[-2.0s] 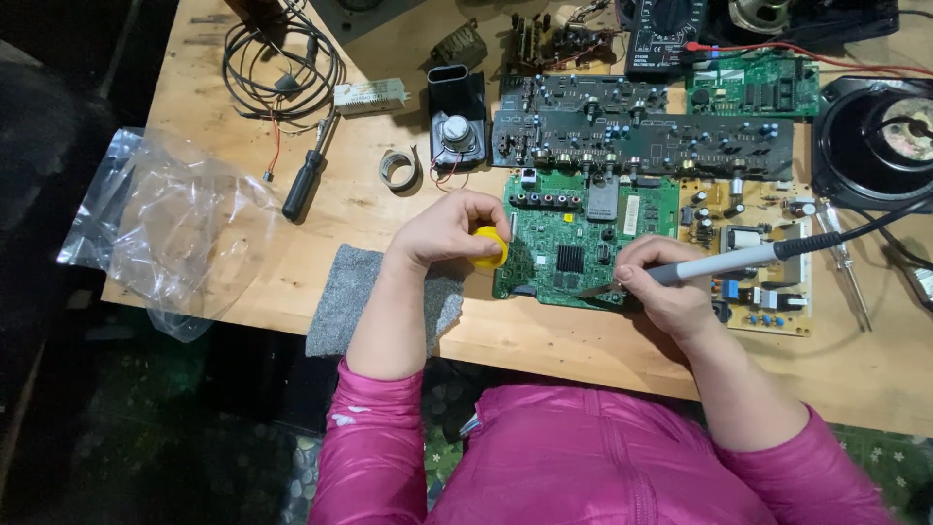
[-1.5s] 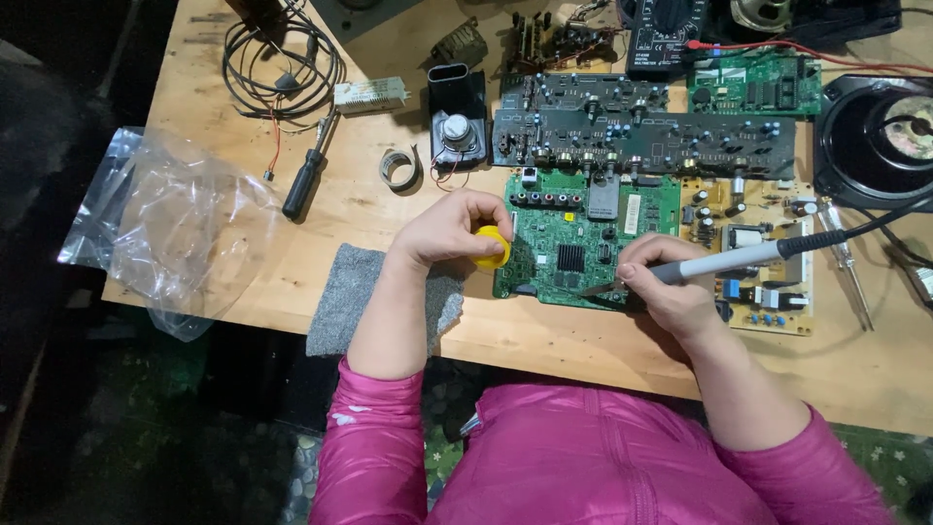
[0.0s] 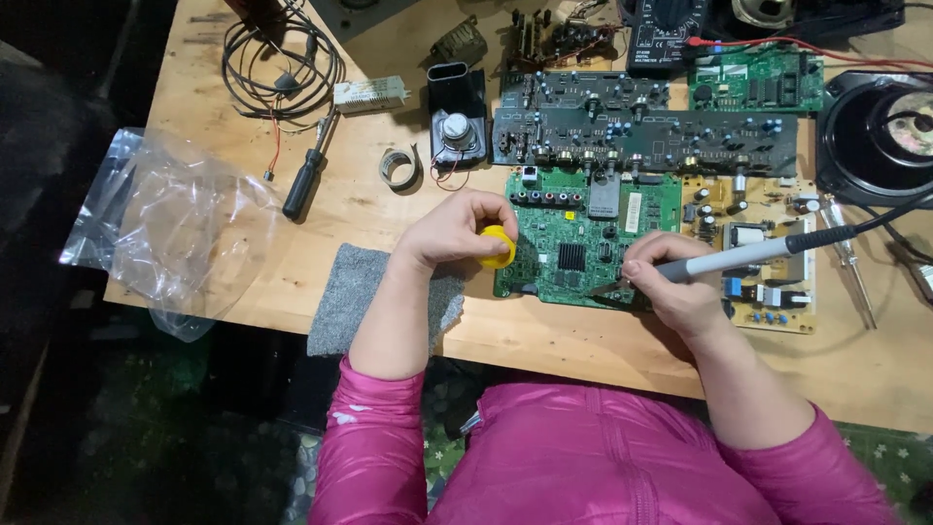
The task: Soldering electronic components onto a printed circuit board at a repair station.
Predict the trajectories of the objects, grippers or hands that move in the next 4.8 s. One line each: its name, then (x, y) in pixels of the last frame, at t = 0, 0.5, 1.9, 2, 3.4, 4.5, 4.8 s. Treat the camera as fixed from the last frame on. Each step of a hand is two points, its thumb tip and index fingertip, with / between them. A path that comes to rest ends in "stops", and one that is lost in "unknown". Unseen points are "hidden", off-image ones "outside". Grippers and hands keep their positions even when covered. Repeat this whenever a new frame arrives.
grey soldering iron: (717, 261) (717, 260) (715, 260) (715, 260) (722, 364) stops
right hand: (619, 262)/(631, 279) (624, 257)/(632, 276) (620, 263)/(631, 278) (621, 262)/(631, 279) (640, 323)/(642, 328) (648, 319)/(649, 326) (648, 318)/(649, 326)

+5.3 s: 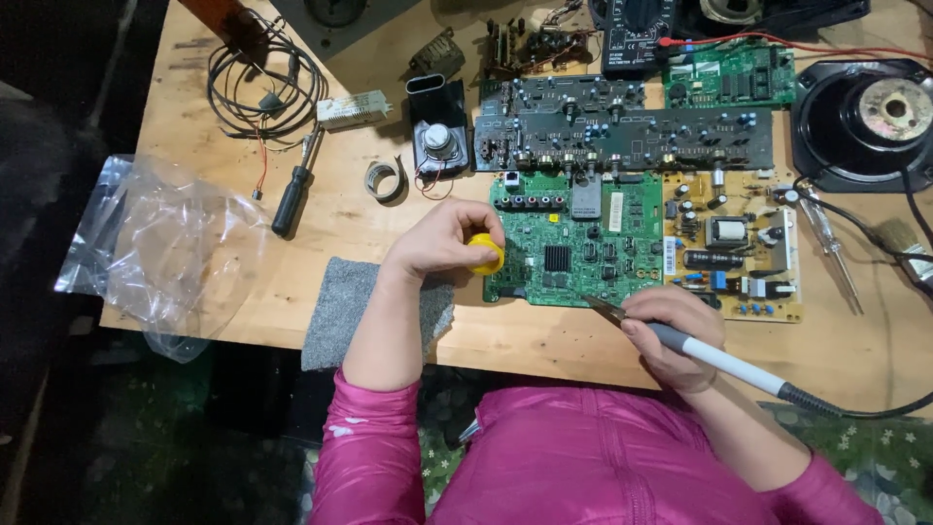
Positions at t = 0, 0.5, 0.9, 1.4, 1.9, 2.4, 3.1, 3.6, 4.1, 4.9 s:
grey soldering iron: (704, 353) (704, 351) (701, 348) (701, 348) (698, 348) (697, 348) (699, 348) (699, 350) (696, 350) (718, 298)
right hand: (622, 316)/(627, 317) (621, 314)/(628, 314) (617, 311)/(626, 310) (621, 308)/(627, 308) (615, 309)/(625, 309) (616, 307)/(624, 305) (618, 304)/(628, 304) (620, 301)/(627, 301) (621, 302)/(630, 301) (629, 266)/(634, 271)

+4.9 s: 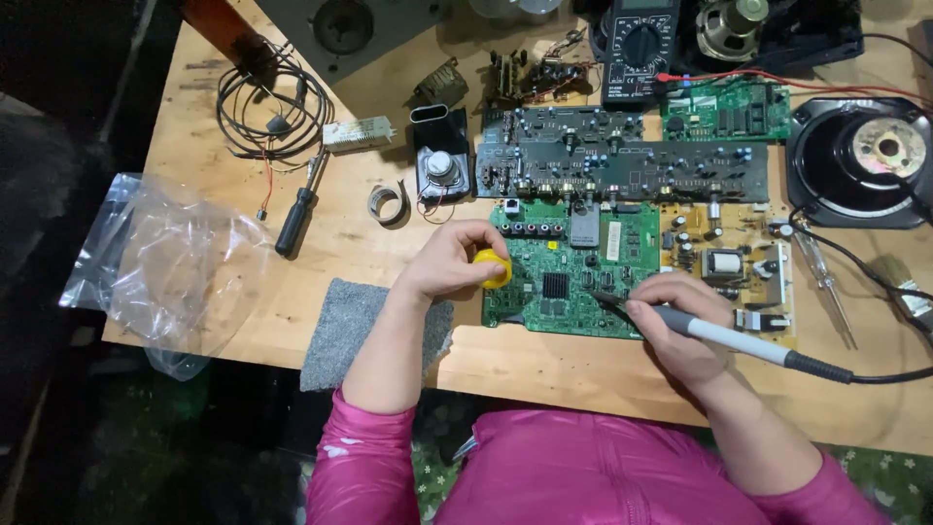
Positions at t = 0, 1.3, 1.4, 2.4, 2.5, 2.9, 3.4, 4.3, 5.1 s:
grey soldering iron: (711, 332) (714, 331) (724, 331) (764, 277) (763, 282) (752, 281) (762, 282) (767, 278) (764, 273)
yellow solder wire spool: (493, 268) (493, 258) (504, 245) (526, 236) (529, 237) (533, 237) (534, 237) (544, 237) (546, 247)
left hand: (505, 274)/(508, 259) (503, 257)/(506, 245) (513, 238)/(516, 225) (542, 242)/(550, 236) (545, 242)/(552, 239) (546, 241)/(558, 238) (546, 238)/(557, 235) (556, 240)/(568, 236) (560, 249)/(570, 248)
right hand: (625, 298)/(630, 303) (632, 294)/(637, 299) (642, 294)/(646, 298) (708, 252)/(677, 270) (693, 259)/(668, 271) (682, 261)/(660, 270) (695, 257)/(672, 271) (685, 248)/(681, 269) (685, 254)/(675, 279)

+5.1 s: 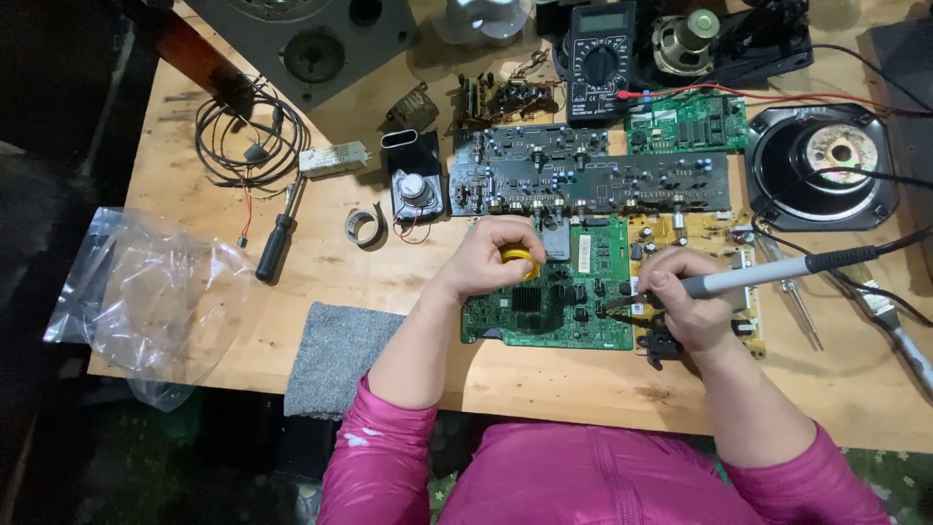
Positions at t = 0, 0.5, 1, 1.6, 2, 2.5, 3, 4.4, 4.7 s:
grey soldering iron: (726, 280) (720, 285) (699, 292) (701, 290) (701, 290) (722, 291) (685, 363) (651, 409) (728, 330)
right hand: (651, 265)/(644, 288) (636, 279)/(636, 294) (610, 290)/(617, 307) (612, 288)/(621, 306) (611, 287)/(620, 304) (636, 283)/(643, 305) (609, 324)/(614, 341) (592, 362)/(600, 363) (662, 303)/(652, 322)

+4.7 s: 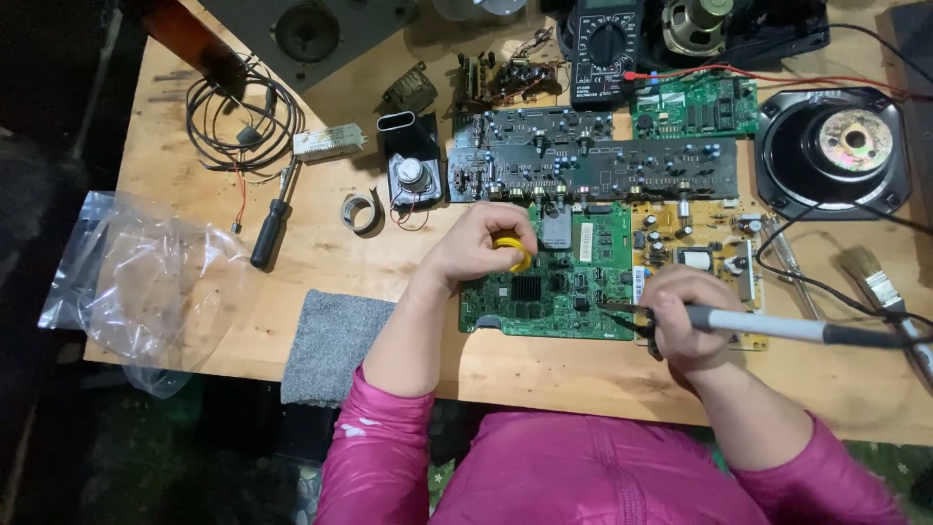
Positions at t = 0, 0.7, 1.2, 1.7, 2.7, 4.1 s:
grey soldering iron: (733, 321) (700, 327) (698, 327) (704, 327) (758, 321) (746, 328)
yellow solder wire spool: (513, 255) (513, 267) (509, 265) (515, 267) (543, 224) (563, 302)
left hand: (524, 257)/(533, 255) (524, 268)/(533, 266) (520, 267)/(532, 265) (526, 270)/(535, 267) (554, 227)/(571, 218) (571, 301)/(578, 298)
right hand: (665, 293)/(655, 312) (611, 304)/(614, 324) (609, 303)/(616, 325) (617, 299)/(622, 324) (676, 271)/(680, 280) (663, 281)/(664, 291)

